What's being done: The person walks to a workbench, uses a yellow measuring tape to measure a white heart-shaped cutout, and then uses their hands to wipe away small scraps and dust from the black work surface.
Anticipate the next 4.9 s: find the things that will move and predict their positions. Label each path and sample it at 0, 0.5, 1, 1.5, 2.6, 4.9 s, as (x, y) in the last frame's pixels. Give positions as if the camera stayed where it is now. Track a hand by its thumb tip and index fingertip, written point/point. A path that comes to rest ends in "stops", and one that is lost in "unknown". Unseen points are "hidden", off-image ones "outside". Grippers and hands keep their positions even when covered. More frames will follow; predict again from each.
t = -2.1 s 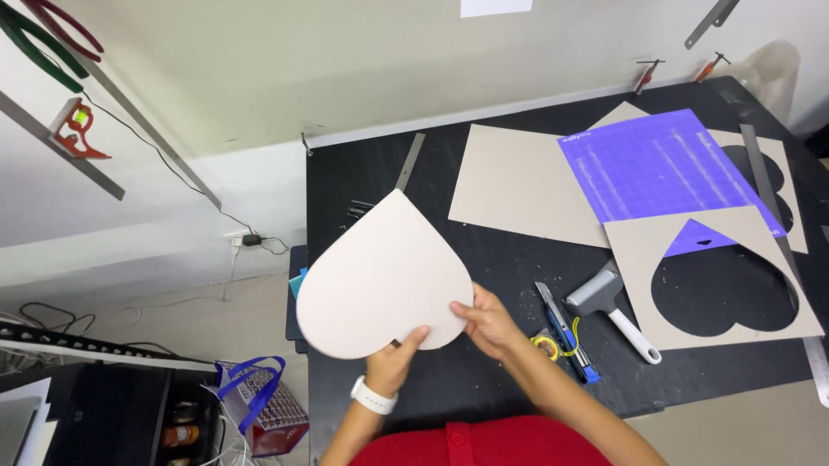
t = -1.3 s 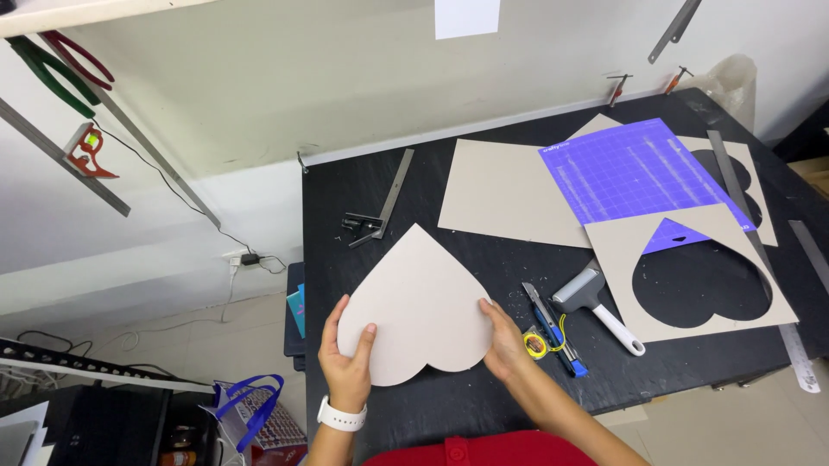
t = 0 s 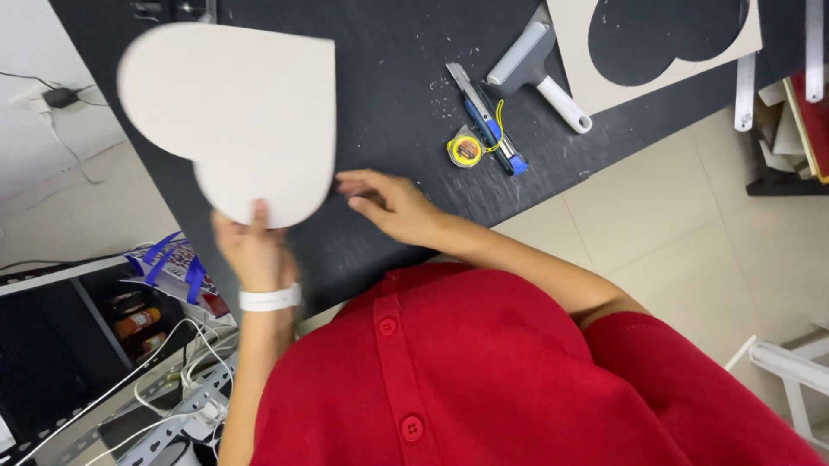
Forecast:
white heart-shaped cutout: (236, 119) (104, 139) (102, 176) (187, 182) (170, 164) outside
metal combination square: (181, 10) (181, 10) (181, 10) outside outside hidden
blue utility knife: (486, 119) (474, 84) (519, 63) stops
yellow measuring tape: (465, 150) (473, 121) (509, 94) stops
gray roller with white handle: (535, 70) (541, 66) (585, 58) stops
cardboard sheet with heart-shaped hole: (658, 32) (658, 32) (658, 32) (658, 32) (658, 32) (560, 13)
left hand: (255, 195)/(231, 189) (91, 229)/(76, 207) (95, 260)/(93, 240) (132, 248)/(136, 237) (125, 230)/(127, 219) (540, 93)/(527, 66)
right hand: (359, 195)/(348, 163) (461, 133)/(465, 99) (352, 51)/(329, 19) (242, 40)/outside outside outside

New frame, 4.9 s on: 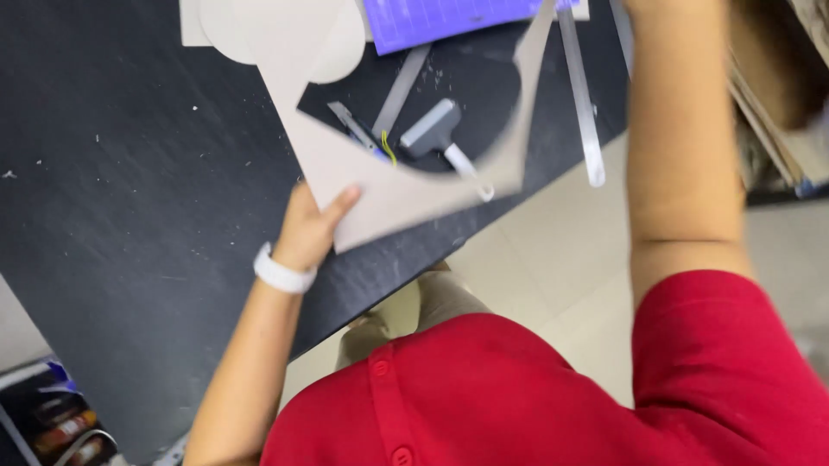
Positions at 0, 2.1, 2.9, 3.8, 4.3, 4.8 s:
cardboard sheet with heart-shaped hole: (402, 104) (259, 169) (84, 331) outside (128, 205) (59, 200)
cardboard sheet with heart-shaped hole: hidden outside (135, 215) (135, 215) (128, 194) (50, 195)
left hand: (355, 192)/(347, 166) (254, 253)/(246, 258) (132, 384)/(87, 395) outside (139, 267)/(74, 268) (88, 282)/(23, 285)
right hand: (614, 4)/outside outside unknown

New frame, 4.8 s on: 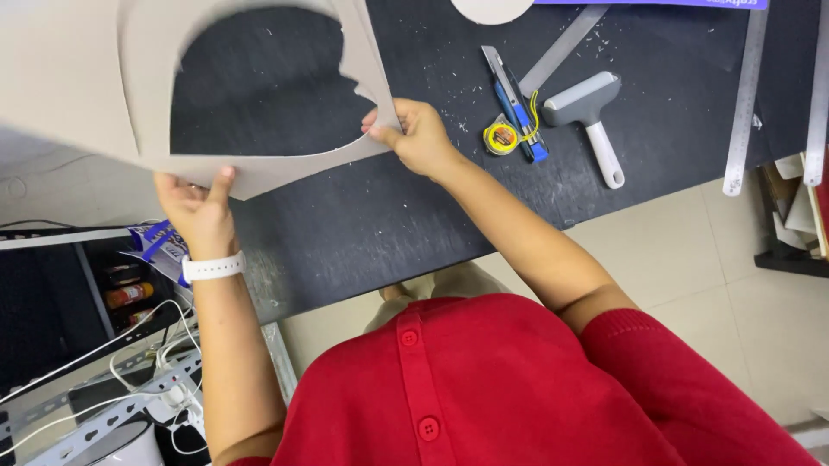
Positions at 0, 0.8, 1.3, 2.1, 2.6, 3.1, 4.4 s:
blue utility knife: (514, 105) (514, 105) (514, 105) (523, 70) outside hidden hidden
yellow measuring tape: (501, 137) (501, 137) (501, 137) (541, 74) (533, 17) outside outside
gray roller with white handle: (588, 118) (588, 118) (588, 118) (762, 80) (760, 93) stops
cardboard sheet with heart-shaped hole: (253, 78) (346, 58) (731, 45) (729, 24) stops
cardboard sheet with heart-shaped hole: (240, 71) (336, 43) (732, 40) (729, 22) stops
short steel ruler: (563, 49) (563, 49) (563, 49) (563, 49) (559, 47) (523, 12) (523, 12)
left hand: (237, 164)/(190, 150) (296, 177)/(272, 157) (486, 179)/(494, 136) (529, 90)/(537, 66) outside outside (269, 19)/outside
right hand: (371, 132)/(366, 119) (467, 115)/(472, 92) (744, 51)/(755, 40) (738, 110)/(773, 86) (573, 43)/(552, 35) (596, 42)/(622, 14) (491, 138)/(488, 78)

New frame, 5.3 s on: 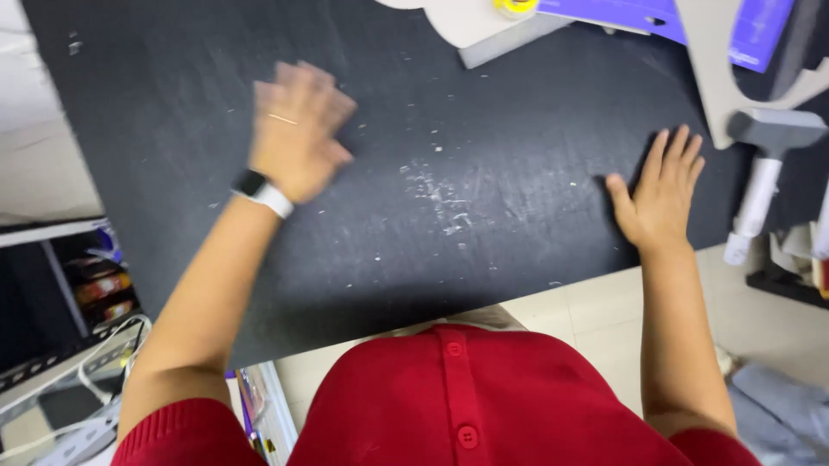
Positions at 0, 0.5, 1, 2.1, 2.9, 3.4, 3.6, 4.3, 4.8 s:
left hand: (348, 155)/(356, 105) (146, 61)/(80, 47) (156, 39)/(103, 21) (351, 86)/(324, 35) (171, 115)/(108, 101) (325, 169)/(270, 116) (445, 233)/(437, 173) (407, 352)/(426, 352) (412, 313)/(440, 312)
right hand: (591, 184)/(641, 133) (384, 164)/(378, 87) (410, 245)/(376, 178) (532, 128)/(572, 71) (402, 170)/(389, 109) (597, 217)/(641, 171) (468, 250)/(505, 189) (406, 278)/(404, 219) (424, 275)/(450, 217)

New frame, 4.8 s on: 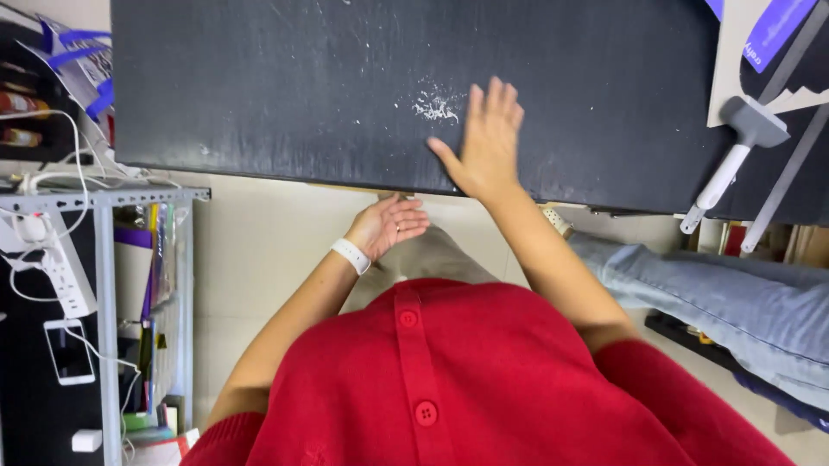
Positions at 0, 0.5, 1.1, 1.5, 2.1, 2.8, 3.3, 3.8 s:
left hand: (397, 193)/(422, 203) (388, 189)/(425, 201) (400, 174)/(438, 204) (393, 162)/(438, 191) (397, 180)/(433, 195) (393, 181)/(429, 196) (391, 182)/(424, 194) (378, 190)/(407, 210)
right hand: (431, 142)/(479, 87) outside (409, 90)/(401, 21) (405, 225)/(369, 163) (385, 238)/(379, 166) (359, 218)/(340, 144) (354, 216)/(329, 152) (319, 3)/outside

